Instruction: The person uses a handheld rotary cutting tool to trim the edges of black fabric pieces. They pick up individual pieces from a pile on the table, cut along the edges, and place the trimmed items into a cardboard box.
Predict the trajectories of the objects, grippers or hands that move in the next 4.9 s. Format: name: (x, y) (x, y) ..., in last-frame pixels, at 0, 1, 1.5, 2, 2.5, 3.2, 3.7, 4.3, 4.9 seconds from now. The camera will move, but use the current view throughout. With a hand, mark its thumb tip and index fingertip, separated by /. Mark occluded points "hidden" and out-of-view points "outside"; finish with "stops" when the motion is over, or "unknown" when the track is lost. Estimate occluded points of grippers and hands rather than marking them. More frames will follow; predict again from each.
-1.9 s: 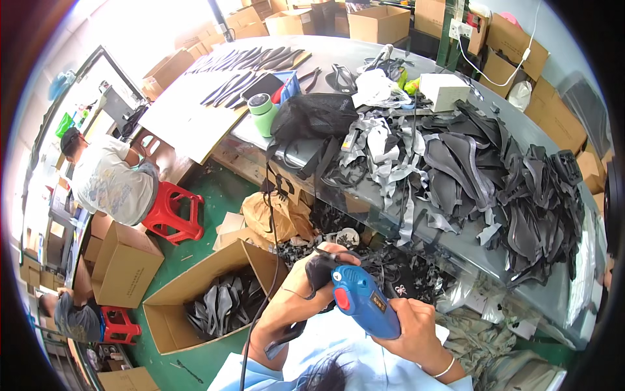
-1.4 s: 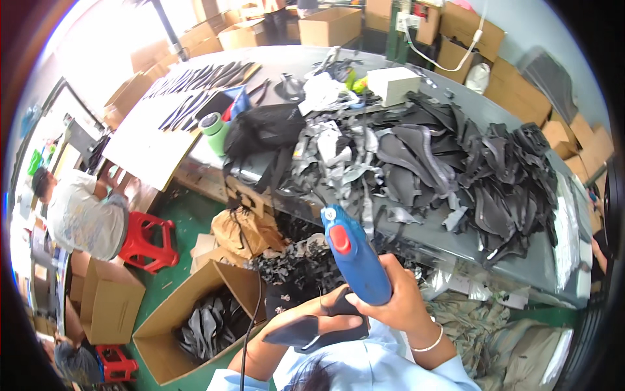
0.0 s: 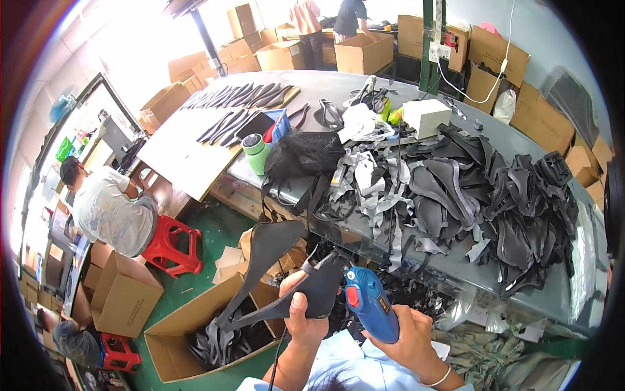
blue electric cutter: (371, 304) (390, 304) (415, 286) (409, 290) (413, 297) (461, 286) (434, 264) (356, 319) (391, 290)
black forked fabric piece: (283, 279) (302, 280) (290, 336) (224, 332) hidden hidden hidden hidden hidden
black forked fabric piece: (444, 191) (444, 191) (444, 191) (444, 191) (444, 191) (431, 198) (379, 302) (317, 274) (347, 305)
left hand: (296, 299)/(303, 272) (331, 301)/(329, 290) (297, 335)/(296, 333) (278, 331)/(279, 332) (420, 215)/(419, 218) (423, 224)/(425, 214) (342, 288)/(372, 292) (293, 331)/(308, 280) (311, 320)/(341, 295)
right hand: (365, 337)/(390, 313) (383, 332)/(403, 313) (401, 314)/(419, 298) (398, 319)/(414, 303) (400, 324)/(421, 308) (436, 307)/(455, 302) (411, 294)/(434, 279) (353, 349)/(374, 327) (372, 330)/(401, 301)

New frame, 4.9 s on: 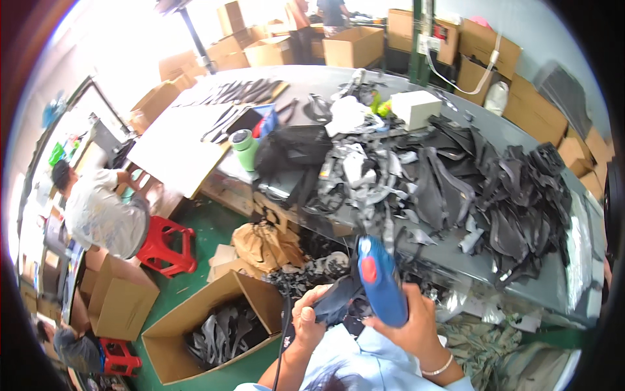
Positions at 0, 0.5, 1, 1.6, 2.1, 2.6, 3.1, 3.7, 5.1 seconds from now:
blue electric cutter: (381, 282) (432, 239) (371, 293) (356, 307) (366, 306) (365, 307) (358, 310) (353, 316) (367, 304)
black forked fabric piece: (337, 298) (363, 292) (284, 289) (276, 302) (255, 282) (259, 290) (254, 298) (266, 266) (283, 308)
left hand: (302, 315)/(332, 289) (373, 339)/(386, 328) (279, 289)/(309, 255) (276, 303)/(297, 263) (276, 276)/(293, 256) (298, 284)/(293, 259) (311, 286)/(307, 262) (321, 293)/(330, 273) (299, 274)/(294, 248)
right hand: (363, 323)/(392, 293) (395, 285)/(416, 261) (358, 331)/(386, 300) (350, 342)/(377, 314) (373, 332)/(386, 308) (366, 336)/(385, 311) (356, 343)/(378, 315) (359, 343)/(376, 319) (363, 336)/(385, 310)

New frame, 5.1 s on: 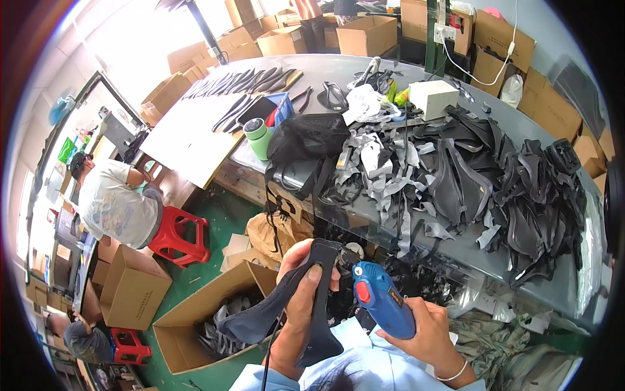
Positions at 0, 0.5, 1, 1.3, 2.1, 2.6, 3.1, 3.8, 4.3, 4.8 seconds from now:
blue electric cutter: (384, 300) (383, 300) (401, 300) (394, 306) (373, 310) (377, 304) (371, 306) (372, 308) (391, 286) (437, 237)
black forked fabric piece: (298, 303) (294, 306) (275, 284) (274, 281) (287, 277) (298, 276) (304, 288) (308, 284) (347, 305) (365, 278)
left hand: (315, 268)/(311, 240) (331, 277)/(329, 250) (334, 274)/(344, 256) (340, 284)/(348, 269) (340, 296)/(349, 271) (299, 270)/(286, 242) (320, 282)/(305, 257) (333, 284)/(341, 262) (364, 322)/(375, 299) (380, 283)/(390, 266)
right hand: (378, 333)/(402, 307) (379, 332)/(402, 307) (405, 324)/(422, 303) (409, 327)/(420, 310) (375, 339)/(391, 317) (381, 330)/(398, 309) (367, 337)/(390, 315) (381, 330)/(396, 312) (379, 319)/(401, 294) (404, 275)/(428, 257)

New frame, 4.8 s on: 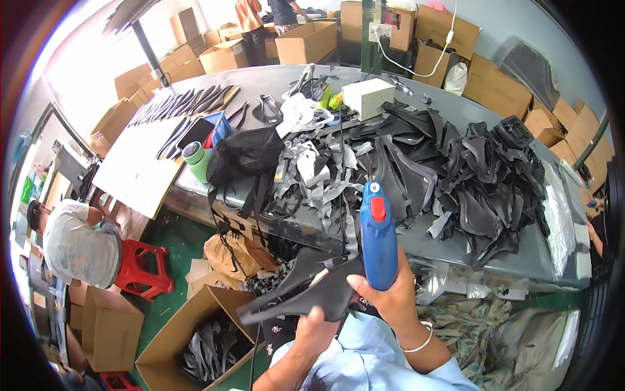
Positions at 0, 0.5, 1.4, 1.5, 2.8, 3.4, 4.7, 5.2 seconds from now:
blue electric cutter: (379, 238) (345, 300) (378, 274) (376, 273) (399, 280) (395, 244) (320, 318) (317, 320)
black forked fabric piece: (312, 288) (239, 283) (256, 339) (223, 347) hidden hidden hidden hidden
black forked fabric piece: (402, 178) (402, 178) (402, 178) (402, 178) (394, 178) (347, 272) (263, 276) (282, 270)
left hand: (328, 291)/(338, 272) (272, 290)/(275, 272) (260, 343)/(262, 343) (225, 355)/(228, 354) (375, 189)/(366, 185) (347, 314)/(352, 320) (258, 333)/(249, 289) (281, 335)/(264, 296)
right hand: (351, 280)/(374, 259) (359, 322)/(368, 305) (368, 307)/(385, 288) (368, 305)/(384, 287) (384, 304)/(406, 293) (376, 278)/(394, 263) (323, 348)/(340, 323) (320, 350)/(339, 323)

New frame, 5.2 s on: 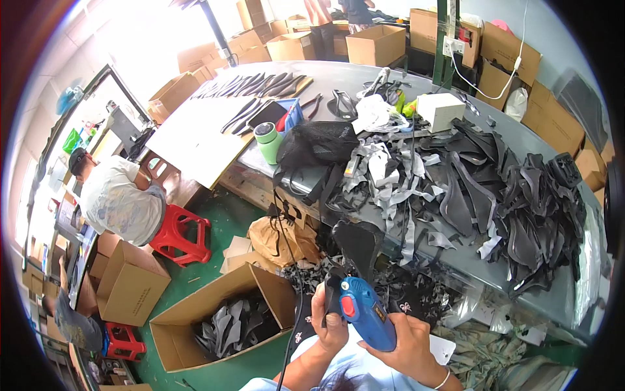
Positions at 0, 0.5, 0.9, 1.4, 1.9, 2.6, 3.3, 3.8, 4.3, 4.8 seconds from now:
blue electric cutter: (367, 314) (421, 261) (439, 254) (387, 305) (384, 304) (384, 303) (380, 307) (379, 310) (372, 316) (401, 287)
black forked fabric piece: (350, 259) (391, 312) (378, 299) (305, 287) (302, 286) (292, 278) (283, 292) (278, 253) (305, 278) (336, 283)
left hand: (331, 322)/(321, 282) (347, 295)/(350, 292) (374, 301)/(397, 286) (292, 288)/(315, 250) (301, 279)/(328, 251) (332, 271)/(328, 244) (335, 275)/(333, 255) (343, 286)/(350, 270) (366, 287)/(368, 274) (372, 326)/(379, 307)
right hand: (362, 344)/(387, 321) (404, 304)/(424, 277) (407, 299)/(430, 272) (372, 340)/(401, 312) (375, 337)/(402, 312) (388, 331)/(404, 308) (374, 337)/(398, 313) (388, 333)/(403, 314) (367, 350)/(390, 324) (383, 326)/(407, 297)

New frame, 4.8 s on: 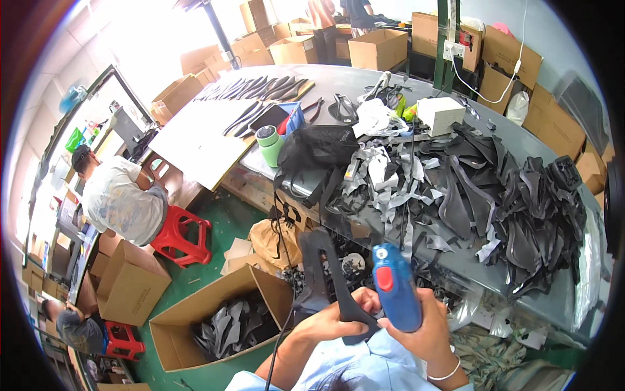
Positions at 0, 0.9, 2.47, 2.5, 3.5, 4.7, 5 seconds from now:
blue electric cutter: (395, 288) (384, 306) (367, 318) (366, 318) (372, 309) (364, 316) (388, 274)
black forked fabric piece: (330, 283) (300, 305) (281, 278) (280, 276) (306, 286) (306, 329) (345, 333)
left hand: (367, 327)/(374, 308) (337, 274)/(335, 251) (354, 296)/(363, 281) (353, 296)/(362, 280) (313, 279)/(301, 258) (337, 308)/(347, 289) (373, 320)/(385, 295)
right hand: (378, 328)/(402, 299) (380, 338)/(403, 314) (378, 340)/(392, 324) (374, 341)/(391, 324) (368, 338)/(390, 317) (375, 334)/(392, 317) (381, 312)/(399, 288)

